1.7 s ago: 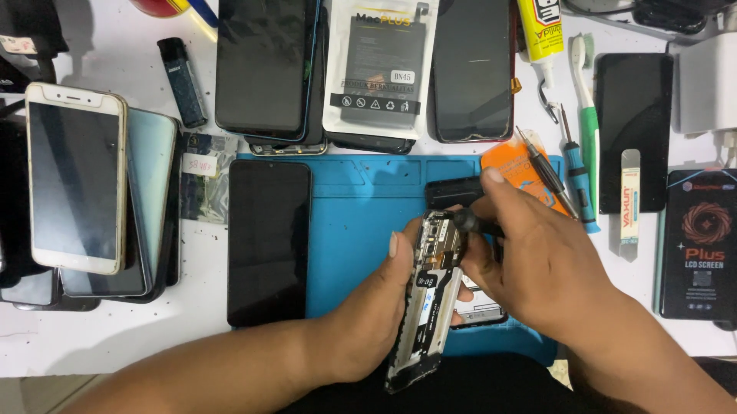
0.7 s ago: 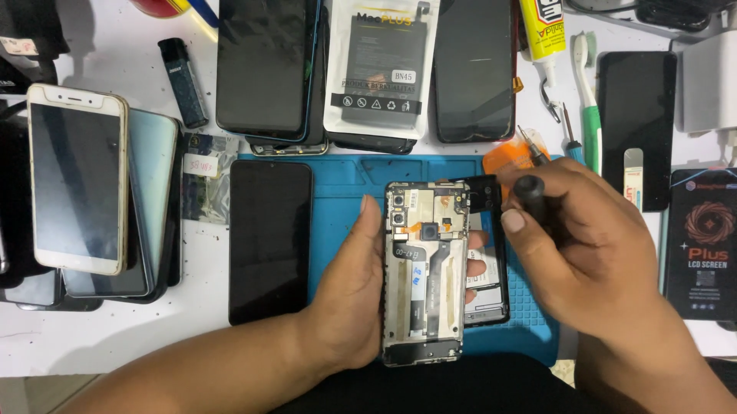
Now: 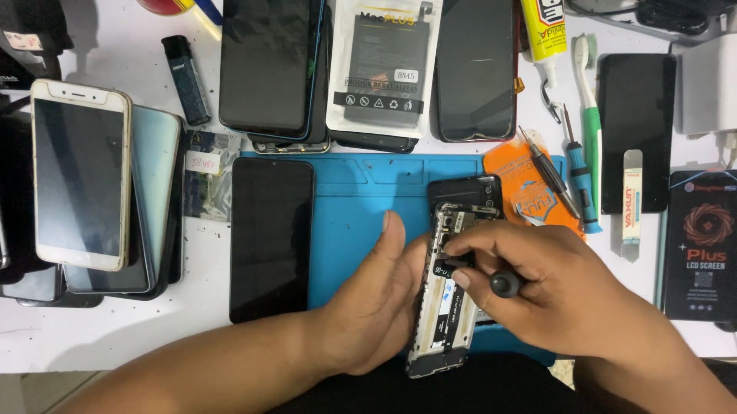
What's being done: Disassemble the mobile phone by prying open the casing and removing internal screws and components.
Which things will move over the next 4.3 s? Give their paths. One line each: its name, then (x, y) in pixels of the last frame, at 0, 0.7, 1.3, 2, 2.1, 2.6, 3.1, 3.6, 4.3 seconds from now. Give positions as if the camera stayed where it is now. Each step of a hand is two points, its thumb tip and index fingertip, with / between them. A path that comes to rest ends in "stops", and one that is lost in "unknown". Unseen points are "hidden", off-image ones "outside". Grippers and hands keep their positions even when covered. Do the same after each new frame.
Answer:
opened phone chassis: (447, 292) (451, 293) (444, 271) (429, 258) (427, 254) (428, 256) (435, 264) (440, 268) (433, 293)
black and yellow screwdriver: (500, 276) (500, 274) (502, 256) (547, 204) (525, 212) (631, 205) (619, 233) (617, 235) (583, 242)
small black module with orange flex cable: hidden hidden (450, 233) (483, 198) (477, 201) hidden hidden hidden (464, 193)
left hand: (391, 218)/(492, 232) (394, 218)/(493, 237) (375, 198)/(469, 206) (364, 192)/(459, 195) (361, 192)/(452, 191) (366, 196)/(451, 190) (441, 237)/(460, 216) (443, 240)/(465, 222) (446, 251)/(459, 228)
right hand: (457, 275)/(448, 255) (458, 266)/(465, 256) (454, 256)/(458, 221) (521, 205)/(515, 198) (509, 215)/(497, 198) (632, 186)/(581, 166) (581, 229)/(605, 204) (593, 230)/(720, 211) (556, 250)/(611, 225)

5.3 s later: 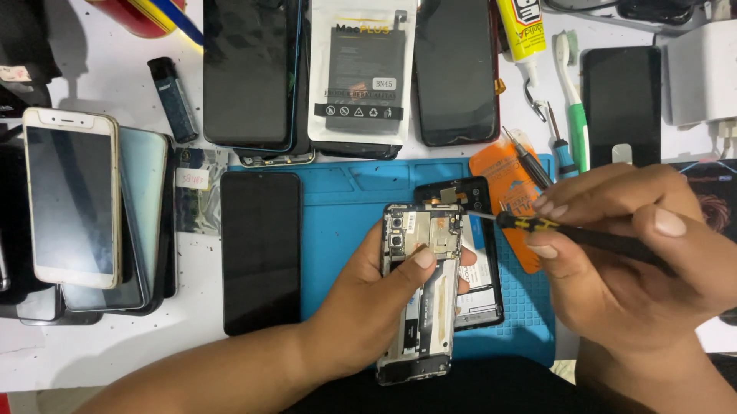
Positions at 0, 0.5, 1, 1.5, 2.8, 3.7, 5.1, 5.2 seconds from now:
black and yellow screwdriver: (576, 236) (576, 242) (585, 225) (586, 227) (498, 222) (485, 228) (480, 205) (480, 204)
left hand: (429, 251)/(442, 223) (428, 251)/(443, 225) (426, 253)/(445, 223) (426, 250)/(443, 219) (430, 254)/(445, 226) (429, 252)/(438, 229) (396, 221)/(436, 224) (395, 220)/(435, 225)
right hand: (542, 235)/(656, 214) (544, 239)/(708, 226) (563, 234)/(720, 171) (577, 247)/(709, 184) (487, 218)/(477, 215) (476, 220)/(473, 204) (493, 214)/(490, 193) (494, 213)/(487, 191)

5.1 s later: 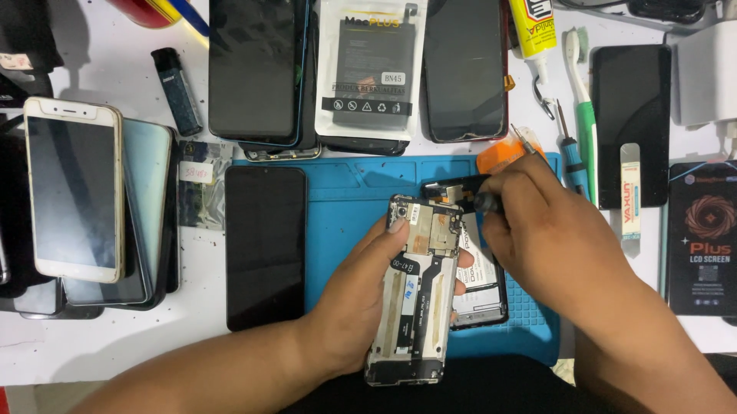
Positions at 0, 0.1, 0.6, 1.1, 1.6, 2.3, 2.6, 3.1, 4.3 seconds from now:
opened phone chassis: (415, 291) (414, 290) (415, 290) (422, 295) (424, 297) stops
black and yellow screwdriver: (488, 204) (488, 202) (509, 197) (605, 223) (584, 251) (576, 254) (575, 255) (569, 260) (563, 264)
left hand: (404, 219)/(444, 222) (404, 218)/(443, 223) (406, 217)/(448, 224) (439, 250)/(459, 233) (445, 261)/(464, 245) stops
right hand: (501, 213)/(498, 192) (502, 211)/(495, 189) (520, 203)/(496, 183) (584, 225)/(657, 169) (566, 254)/(713, 232) (563, 263)/(696, 249) (562, 266)/(693, 251) (545, 278)/(667, 252) (552, 270)/(643, 282)

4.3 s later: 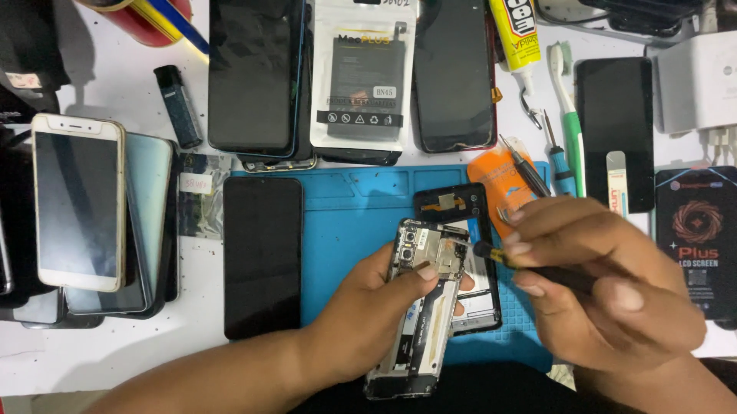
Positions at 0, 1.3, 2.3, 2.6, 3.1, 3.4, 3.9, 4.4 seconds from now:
black and yellow screwdriver: (544, 269) (540, 268) (550, 260) (542, 274) (550, 261) (569, 256) (485, 251) (476, 253)
left hand: (437, 270)/(456, 253) (438, 262)/(464, 254) (385, 223)/(467, 250) (385, 224)/(467, 252) (384, 220)/(471, 249) (381, 220)/(465, 241) (392, 234)/(463, 249) (401, 244)/(474, 252)
right hand: (536, 276)/(613, 286) (526, 284)/(643, 302) (541, 271)/(694, 281) (530, 293)/(650, 303) (539, 262)/(663, 285) (565, 258)/(714, 265) (464, 255)/(511, 177) (466, 261)/(478, 184)

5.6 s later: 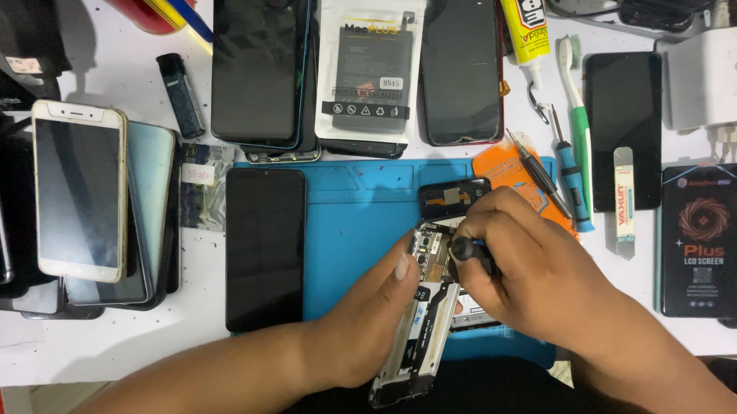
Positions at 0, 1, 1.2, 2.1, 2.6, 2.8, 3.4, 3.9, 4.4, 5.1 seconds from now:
opened phone chassis: (418, 315) (422, 310) (422, 310) (428, 318) (415, 297) (414, 295) (422, 304) (436, 317) (435, 318) (438, 327)
black and yellow screwdriver: (474, 252) (482, 250) (487, 253) (474, 246) (510, 214) (517, 219) (594, 208) (590, 266) (572, 275) (563, 293)
left hand: (409, 247)/(472, 224) (408, 245)/(475, 224) (406, 246)/(464, 216) (431, 279)/(481, 246) (384, 232)/(438, 226) (385, 228)/(444, 224) (421, 244)/(447, 219) (452, 278)/(475, 227) (453, 281)/(476, 230) (456, 292)/(467, 233)
right hand: (466, 249)/(471, 238) (468, 243)/(469, 234) (468, 243)/(461, 232) (464, 249)/(474, 237) (506, 226)/(500, 212) (504, 224)/(499, 215) (577, 209)/(538, 185) (562, 264)/(550, 233) (589, 281)/(534, 246) (595, 319)/(518, 277)

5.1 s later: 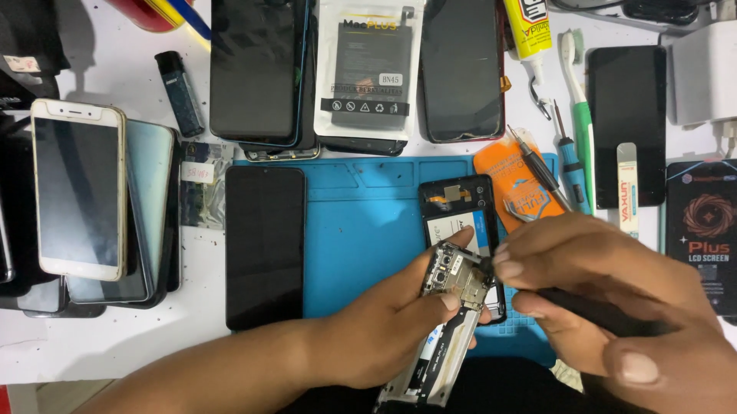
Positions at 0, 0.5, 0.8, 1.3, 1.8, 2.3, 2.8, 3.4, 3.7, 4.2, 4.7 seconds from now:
opened phone chassis: (435, 330) (440, 330) (436, 324) (436, 324) (437, 316) (437, 315) (437, 315) (438, 317) (437, 317) (436, 308) (425, 297)
black and yellow screwdriver: (560, 298) (565, 264) (560, 262) (568, 272) (547, 270) (553, 261) (551, 265) (566, 257) (551, 268) (611, 199) (511, 231)
left hand: (453, 295)/(465, 234) (456, 291)/(468, 233) (453, 283)/(467, 233) (455, 284)/(474, 232) (457, 272)/(484, 267) (454, 271)/(478, 253) (454, 273)/(479, 246) (454, 272)/(480, 241) (452, 274)/(476, 255) (444, 269)/(462, 241) (430, 258)/(450, 233)
right hand: (592, 326)/(514, 281) (531, 283)/(660, 272) (552, 278)/(665, 247) (557, 284)/(694, 250) (532, 295)/(669, 284) (535, 268)/(673, 273) (544, 262)/(725, 261) (554, 261)/(716, 232) (532, 280)/(687, 297) (587, 213)/(569, 197) (481, 228)/(471, 213)

